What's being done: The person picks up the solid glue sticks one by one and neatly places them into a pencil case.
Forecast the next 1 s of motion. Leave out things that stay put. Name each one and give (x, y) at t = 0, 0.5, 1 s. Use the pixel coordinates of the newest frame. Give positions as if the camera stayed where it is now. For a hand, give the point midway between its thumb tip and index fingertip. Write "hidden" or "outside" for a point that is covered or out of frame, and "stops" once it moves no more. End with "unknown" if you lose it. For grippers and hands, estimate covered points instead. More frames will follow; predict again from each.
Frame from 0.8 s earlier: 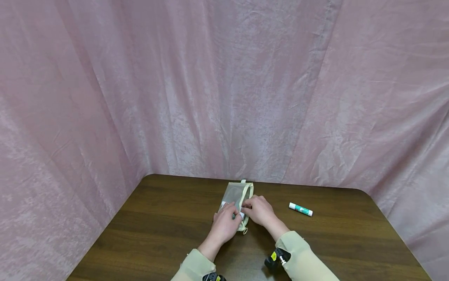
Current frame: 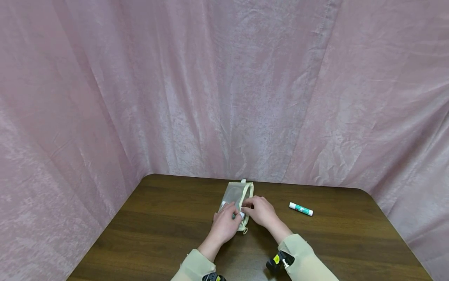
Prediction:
right hand: (239, 207) (244, 205) (252, 205)

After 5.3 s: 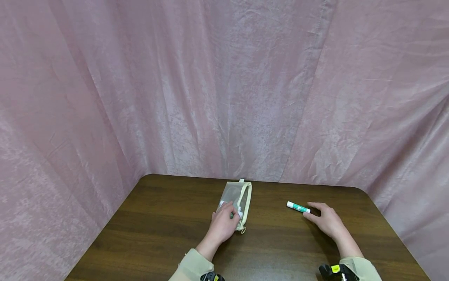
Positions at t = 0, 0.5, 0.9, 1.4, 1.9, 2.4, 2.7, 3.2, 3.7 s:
green and white glue stick: (298, 208) (298, 208) (298, 208) (298, 208) (299, 206) (301, 203) (300, 201) (297, 198) (293, 193)
right hand: (303, 207) (304, 209) (304, 210) (305, 212) (306, 209) (307, 206) (307, 204) (304, 201) (299, 197)

